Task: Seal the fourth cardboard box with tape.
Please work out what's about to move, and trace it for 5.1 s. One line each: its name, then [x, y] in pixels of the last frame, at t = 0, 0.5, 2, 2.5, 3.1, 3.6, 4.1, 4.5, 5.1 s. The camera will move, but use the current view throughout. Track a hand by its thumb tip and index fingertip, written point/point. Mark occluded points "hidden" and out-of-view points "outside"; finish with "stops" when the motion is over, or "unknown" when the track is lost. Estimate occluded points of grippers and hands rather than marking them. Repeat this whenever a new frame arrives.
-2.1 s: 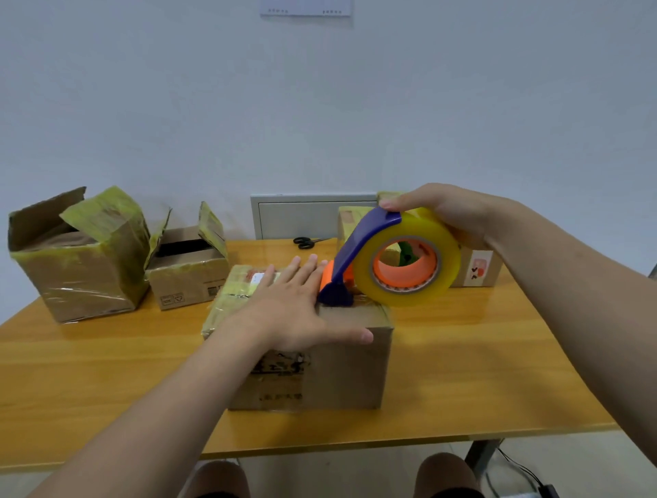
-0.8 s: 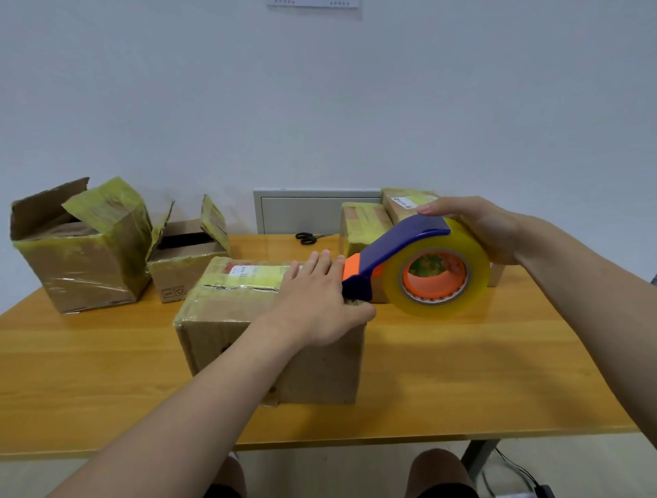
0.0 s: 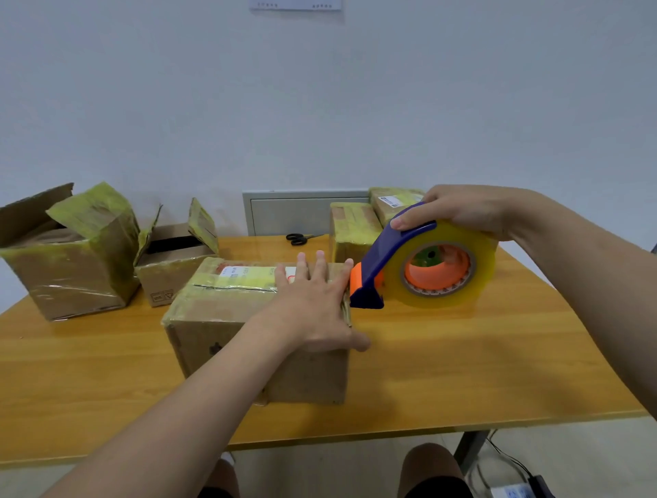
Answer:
blue and orange tape dispenser with yellow tape roll: [426, 259] [441, 258] [402, 230] [331, 210] [341, 213] [331, 218] [332, 217] stops
brown cardboard box with white shipping label: [261, 331] [260, 330] [265, 331] [260, 333] [282, 317] stops
left hand: [370, 337]/[352, 254] [364, 336]/[361, 250] [363, 278]/[340, 261] [341, 342]/[330, 269] [354, 311]/[336, 273] [340, 318]/[329, 249] [299, 320]/[282, 258] [283, 315]/[250, 270] [331, 306]/[306, 271]
right hand: [392, 223]/[401, 242] [408, 229]/[424, 247] [390, 179]/[401, 212] [326, 175]/[328, 199] [350, 193]/[341, 204] [327, 202]/[330, 214] [331, 206]/[332, 214] [332, 205]/[334, 214] [339, 204]/[334, 218]

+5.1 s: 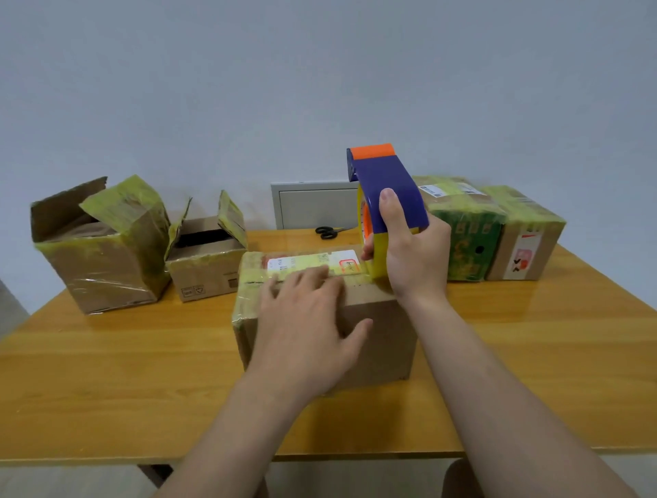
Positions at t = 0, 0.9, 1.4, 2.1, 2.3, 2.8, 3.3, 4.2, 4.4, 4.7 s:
blue and orange tape dispenser with yellow tape roll: [385, 207] [436, 205] [420, 218] [436, 229] [432, 228] [423, 231] [418, 241] [437, 257] [429, 258] [429, 262]
brown cardboard box with white shipping label: [324, 322] [348, 314] [365, 315] [345, 316] stops
left hand: [378, 308]/[347, 268] [391, 321]/[405, 293] [381, 314]/[370, 311] [318, 210]/[348, 230] [317, 231]/[344, 228] [329, 237]/[348, 233] [321, 252]/[330, 256] [304, 281]/[306, 292] [302, 284]/[303, 293] [311, 294]/[303, 278]
right hand: [388, 192]/[379, 208] [452, 170]/[435, 197] [445, 163]/[417, 198] [495, 179]/[426, 201] [490, 178]/[420, 198] [491, 179]/[415, 203] [471, 197]/[411, 216] [432, 217]/[416, 241] [413, 216]/[404, 238] [420, 222]/[402, 245]

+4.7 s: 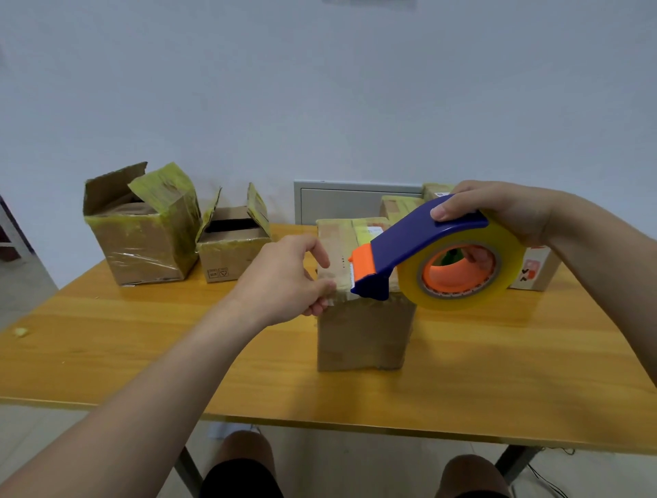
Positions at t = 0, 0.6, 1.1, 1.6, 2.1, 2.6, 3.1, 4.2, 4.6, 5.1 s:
blue and orange tape dispenser with yellow tape roll: [446, 254] [435, 253] [439, 252] [474, 247] [474, 258] [516, 257] [525, 256] [461, 214] [394, 199] [382, 202]
left hand: [334, 279]/[329, 263] [321, 249]/[321, 234] [377, 235]/[387, 255] [390, 238]/[398, 261] [404, 263]/[413, 263] [434, 264]/[422, 277] [441, 268]/[428, 274] [443, 293]/[413, 276] [413, 296]/[400, 284] [399, 291]/[394, 285]
right hand: [441, 218]/[422, 238] [403, 217]/[407, 241] [418, 212]/[414, 229] [451, 206]/[460, 223] [457, 218]/[465, 239] [499, 218]/[503, 240] [498, 216]/[501, 238] [456, 163]/[474, 194] [405, 174]/[399, 209] [394, 181]/[382, 199]

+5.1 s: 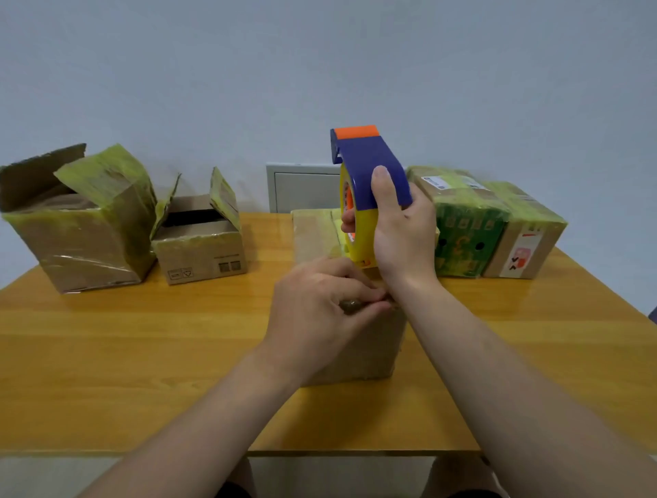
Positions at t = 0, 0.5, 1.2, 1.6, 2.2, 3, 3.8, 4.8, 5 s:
blue and orange tape dispenser with yellow tape roll: [368, 193] [358, 192] [361, 193] [362, 193] [364, 191] [405, 189] [458, 199] [423, 200] [423, 201]
brown cardboard box with white shipping label: [345, 301] [349, 300] [348, 298] [349, 297] [354, 299] [354, 297] [320, 301] [323, 302] [338, 299]
left hand: [390, 300]/[383, 292] [342, 300]/[350, 288] [300, 280]/[330, 281] [305, 282]/[330, 279] [355, 298]/[355, 284] [372, 254]/[347, 281] [375, 283]/[366, 266] [405, 301]/[385, 292] [355, 304]/[360, 289]
right hand: [382, 168]/[367, 188] [370, 176]/[361, 192] [375, 175]/[363, 190] [376, 178]/[358, 193] [378, 178]/[360, 192] [432, 180]/[396, 198] [492, 183]/[454, 197] [442, 161]/[424, 193] [444, 161]/[422, 192]

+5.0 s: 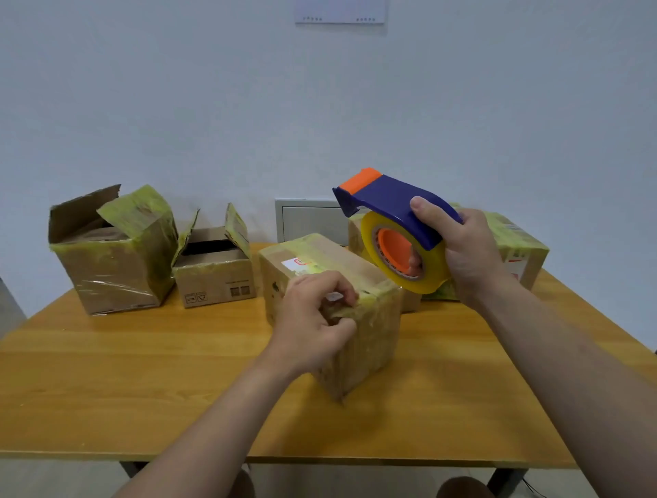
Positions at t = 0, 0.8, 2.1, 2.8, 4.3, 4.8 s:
blue and orange tape dispenser with yellow tape roll: [400, 230] [391, 249] [404, 278] [405, 285] [465, 292] [492, 304]
brown cardboard box with white shipping label: [332, 313] [342, 319] [328, 324] [328, 324] [334, 321] [343, 324]
left hand: [347, 319]/[352, 305] [336, 316]/[343, 300] [304, 264]/[313, 265] [283, 295]/[281, 302] [373, 276]/[378, 279] [391, 310]/[396, 311]
right hand: [414, 198]/[401, 222] [410, 202]/[387, 230] [415, 233]/[420, 273] [384, 233]/[386, 272] [454, 262]/[450, 282] [465, 271]/[463, 297]

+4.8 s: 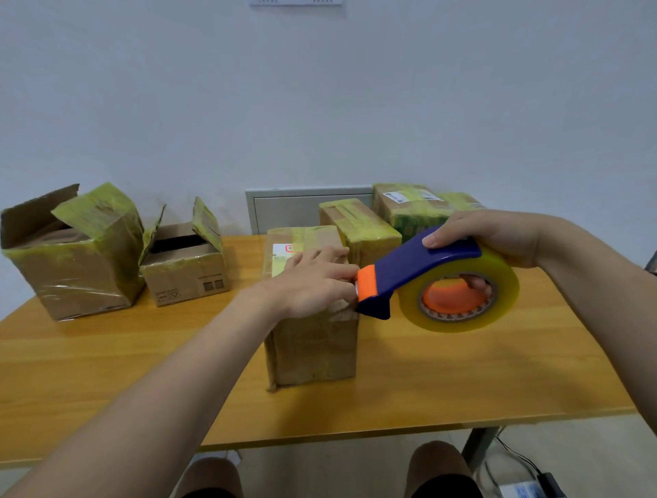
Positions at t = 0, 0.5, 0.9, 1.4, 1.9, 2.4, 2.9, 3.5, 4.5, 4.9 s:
blue and orange tape dispenser with yellow tape roll: [446, 278] [443, 276] [448, 274] [435, 268] [418, 245] [335, 199] [320, 208] [313, 209] stops
left hand: [357, 292]/[364, 293] [366, 272]/[368, 280] [375, 277]/[357, 297] [370, 280]/[378, 250] [377, 292]/[347, 277] [373, 296]/[339, 285] [329, 299]/[322, 290] [256, 284]/[287, 279] [268, 295]/[286, 293] [267, 293]/[282, 284]
right hand: [418, 248]/[422, 274] [417, 246]/[415, 269] [421, 249]/[420, 268] [386, 244]/[414, 261] [371, 222]/[405, 237] [336, 169]/[330, 205] [319, 193]/[314, 208] [313, 196]/[305, 213] stops

